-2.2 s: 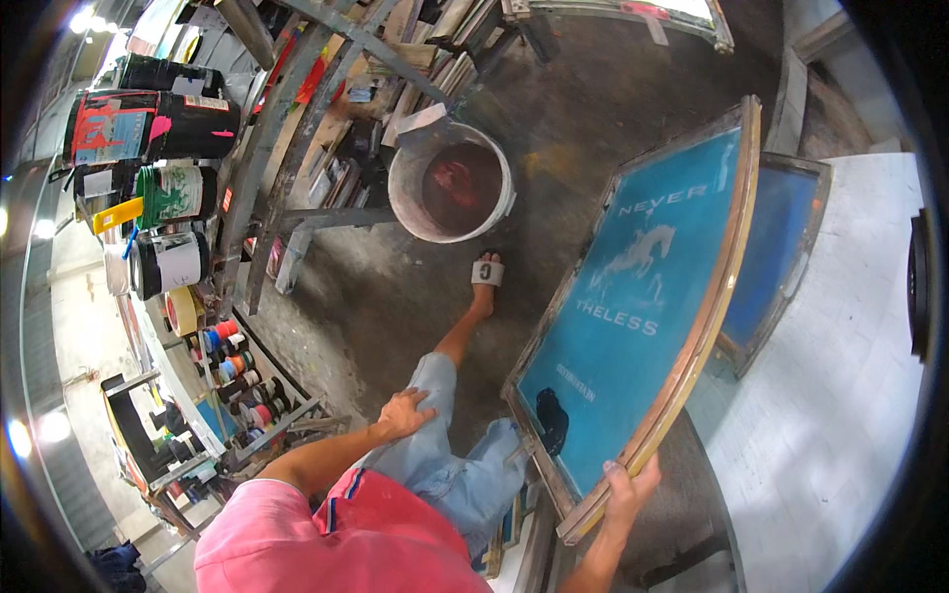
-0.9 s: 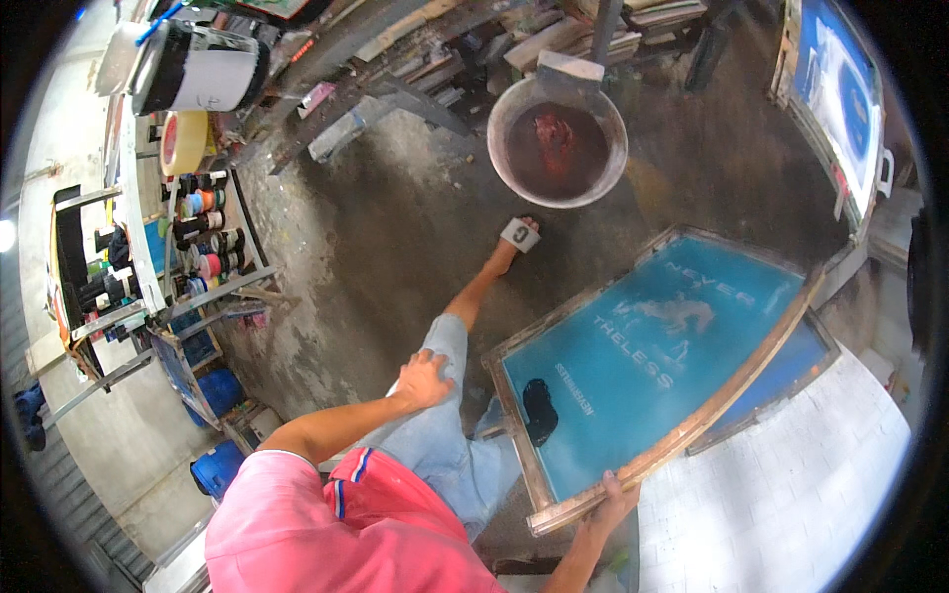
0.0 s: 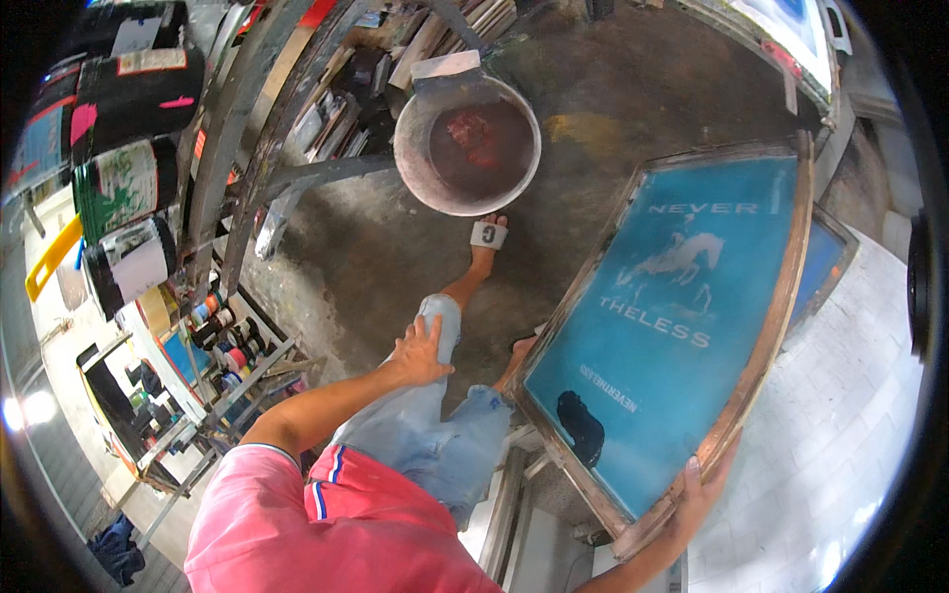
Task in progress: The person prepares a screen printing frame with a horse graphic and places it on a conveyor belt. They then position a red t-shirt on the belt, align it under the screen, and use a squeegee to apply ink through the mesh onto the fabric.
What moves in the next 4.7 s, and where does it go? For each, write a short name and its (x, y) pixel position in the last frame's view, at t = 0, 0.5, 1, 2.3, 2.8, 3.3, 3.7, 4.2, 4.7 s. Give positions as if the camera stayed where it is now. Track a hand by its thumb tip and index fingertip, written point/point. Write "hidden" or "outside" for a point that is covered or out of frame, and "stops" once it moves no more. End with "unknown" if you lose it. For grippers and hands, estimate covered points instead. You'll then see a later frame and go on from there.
teal wooden screen printing frame with horse graphic: (670, 311) (665, 307) (668, 296) (665, 301) (663, 304) (663, 293) (656, 292) stops
left hand: (449, 370)/(435, 314) (456, 353)/(444, 303) (461, 347)/(448, 300) (445, 347)/(433, 299) (444, 348)/(432, 302) (486, 174)/(486, 165) (498, 35)/(506, 27) (490, 54)/(500, 36) (503, 58)/(504, 45)
right hand: (692, 460)/(733, 432) (688, 469)/(732, 438) (694, 465)/(737, 429) (674, 478)/(718, 454) (671, 480)/(711, 452) (661, 484)/(707, 466) (663, 497)/(708, 469) (671, 489)/(715, 469) (668, 494)/(714, 475)

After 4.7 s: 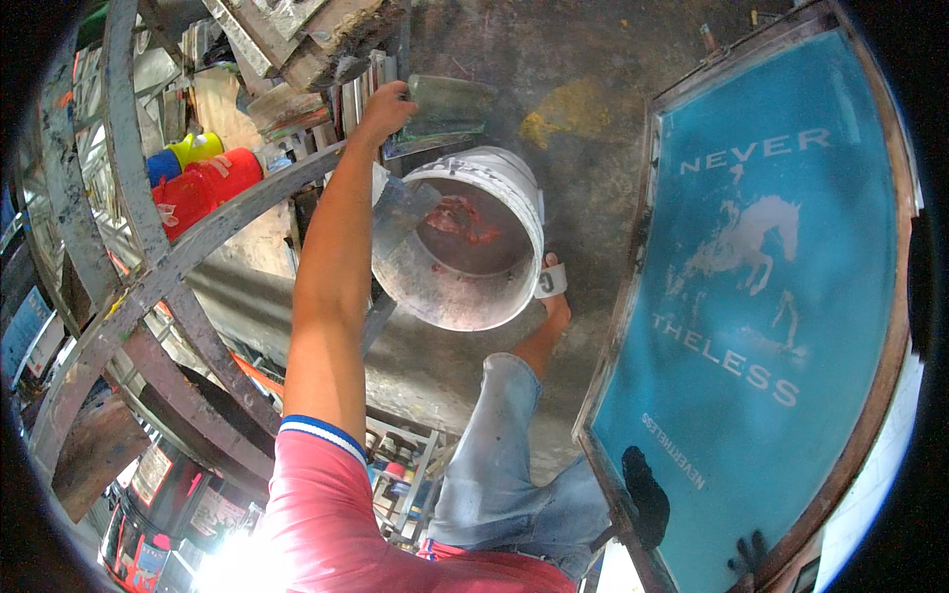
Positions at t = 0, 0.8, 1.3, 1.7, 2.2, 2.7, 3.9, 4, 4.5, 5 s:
teal wooden screen printing frame with horse graphic: (737, 304) (734, 309) (732, 303) (731, 309) (736, 306) (712, 338) hidden hidden hidden hidden
left hand: (418, 108)/(409, 91) (436, 119)/(422, 112) (449, 105)/(414, 90) (441, 153)/(438, 147) (291, 171)/(293, 158) (317, 269)/(331, 250) (548, 373)/(538, 362) (588, 347)/(581, 318) unknown
right hand: (751, 578)/(814, 531) (761, 570)/(825, 515) (769, 568)/(835, 515) (782, 558)/(843, 506) (778, 569)/(843, 513) (768, 547)/(823, 482) unknown

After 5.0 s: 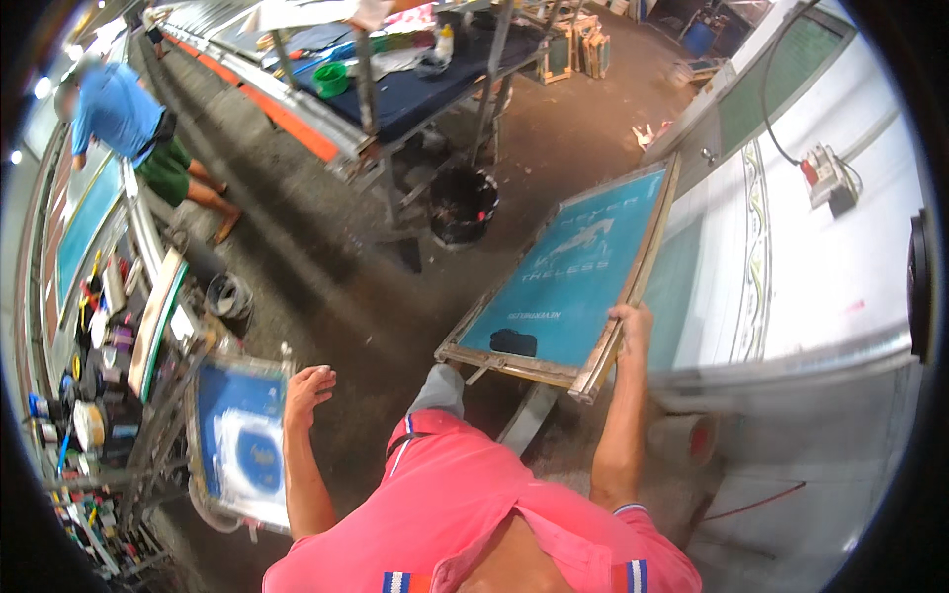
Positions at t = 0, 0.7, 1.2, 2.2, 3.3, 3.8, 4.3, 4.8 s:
teal wooden screen printing frame with horse graphic: (565, 274) (638, 100) (642, 58) (666, 34) (643, 16) outside outside outside
left hand: (324, 365)/(330, 365) (507, 155)/(505, 175) (544, 101)/(555, 123) (602, 41)/(607, 53) (604, 2)/(605, 11) outside outside outside
right hand: (614, 308)/(619, 298) (690, 128)/(688, 131) (683, 78)/(680, 81) (694, 47)/(693, 49) (668, 21)/(666, 22) (651, 0)/(649, 2) outside outside

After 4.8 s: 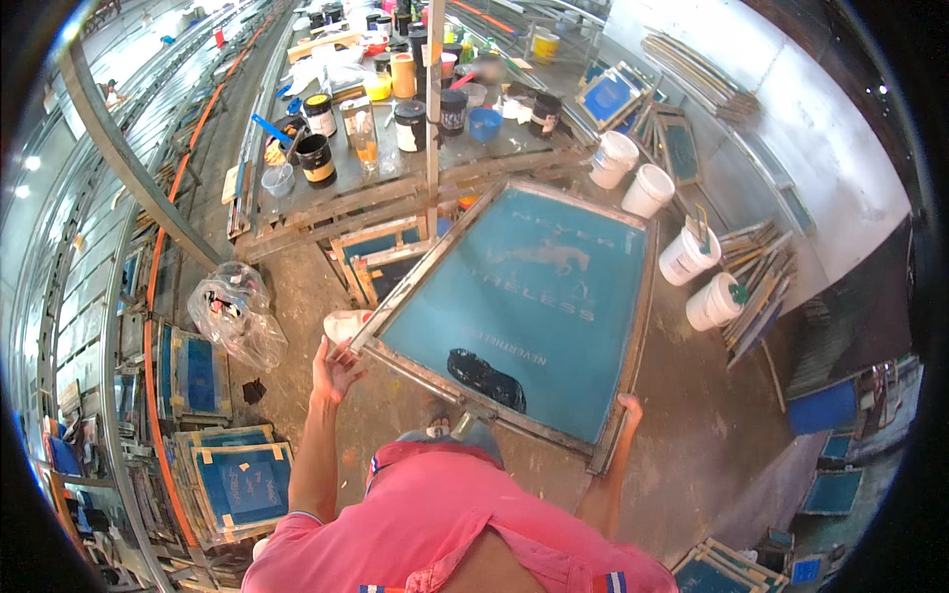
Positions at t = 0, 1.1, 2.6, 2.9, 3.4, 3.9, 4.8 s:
teal wooden screen printing frame with horse graphic: (522, 299) (497, 301) (515, 288) stops
left hand: (322, 337)/(349, 341) (320, 498)/(317, 508) (628, 402)/(617, 399) (660, 374)/(649, 372) (666, 266)/(657, 270) (608, 184)/(599, 192) (541, 94)/(529, 76)
right hand: (620, 397)/(611, 388) (559, 395)/(560, 401) (605, 535)/(596, 538) (618, 515)/(610, 519) (697, 390)/(691, 395) (635, 178)/(633, 183) (548, 93)/(541, 93)

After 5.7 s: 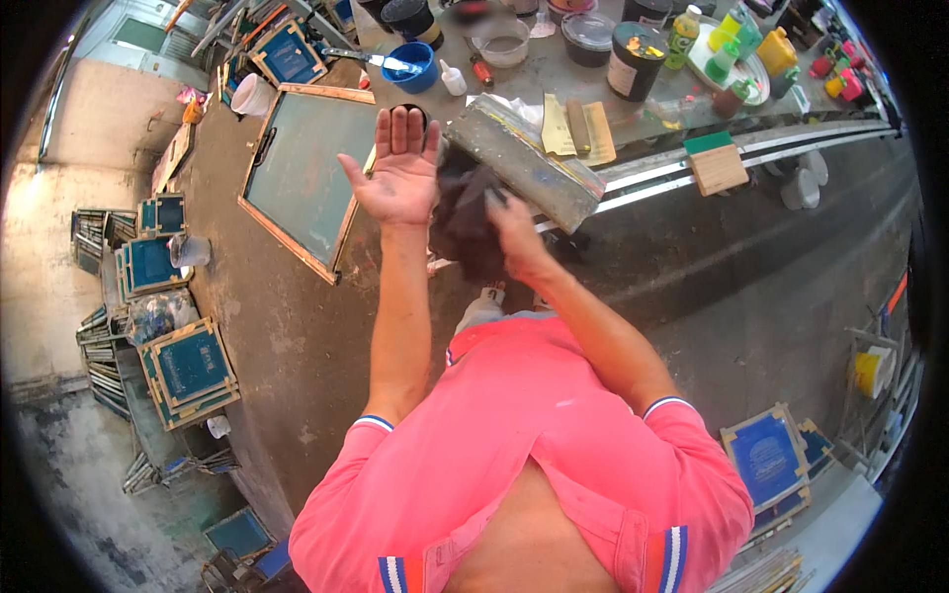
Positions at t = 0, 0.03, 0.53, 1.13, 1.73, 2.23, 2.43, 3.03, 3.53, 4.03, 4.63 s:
dark cloth rag: (472, 219) (475, 216) (520, 203) (532, 177) (583, 217) (550, 170) (553, 180) (597, 208) (634, 254) (663, 243) (608, 174)
left hand: (334, 159)/(381, 115) (330, 161)/(375, 117) (337, 161)/(384, 112) (551, 198)/(551, 101) (492, 180)/(556, 182) (547, 195)/(554, 182) (544, 176)/(575, 184) (604, 178)/(628, 177) (583, 133)/(598, 130) (630, 205)/(636, 216) (563, 135)/(617, 149)
right hand: (491, 191)/(470, 193) (506, 186)/(483, 190) (537, 181)/(514, 173) (550, 168)/(544, 163) (623, 180)/(602, 160) (554, 167)/(554, 149) (571, 178)/(577, 145) (618, 184)/(615, 166) (728, 267)/(712, 239) (661, 234)/(670, 204) (618, 172)/(618, 170)

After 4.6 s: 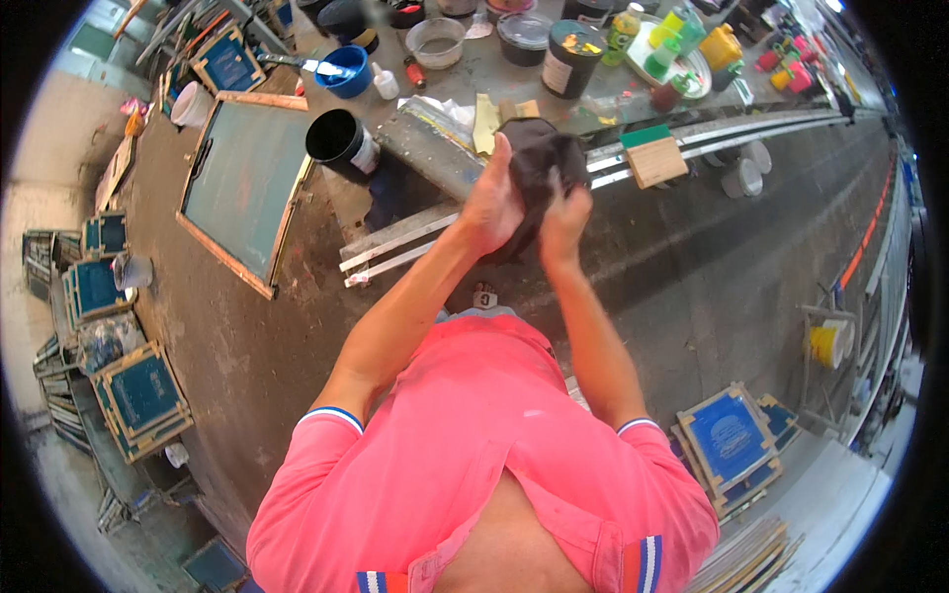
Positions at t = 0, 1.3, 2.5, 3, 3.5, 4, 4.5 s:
teal wooden screen printing frame with horse graphic: (245, 185) (245, 185) (245, 185) (245, 185) (245, 185) (247, 180) (191, 249)
dark cloth rag: (540, 170) (310, 234) hidden hidden hidden hidden hidden
wide ink-stained wooden squeegee: (433, 151) (293, 280) (257, 167) (267, 169) (187, 224) (150, 225) (135, 227)
left hand: (494, 134)/(550, 145) (273, 287)/(296, 275) (235, 409)/(245, 415) (201, 334)/(206, 339) (179, 236)/(198, 236) (137, 229)/(146, 223) (117, 236)/(124, 223)
right hand: (551, 168)/(551, 167) (272, 323)/(283, 316) (245, 161)/(256, 160) (258, 160)/(272, 159) (188, 236)/(193, 233) (255, 249)/(276, 253) (205, 286)/(206, 285)

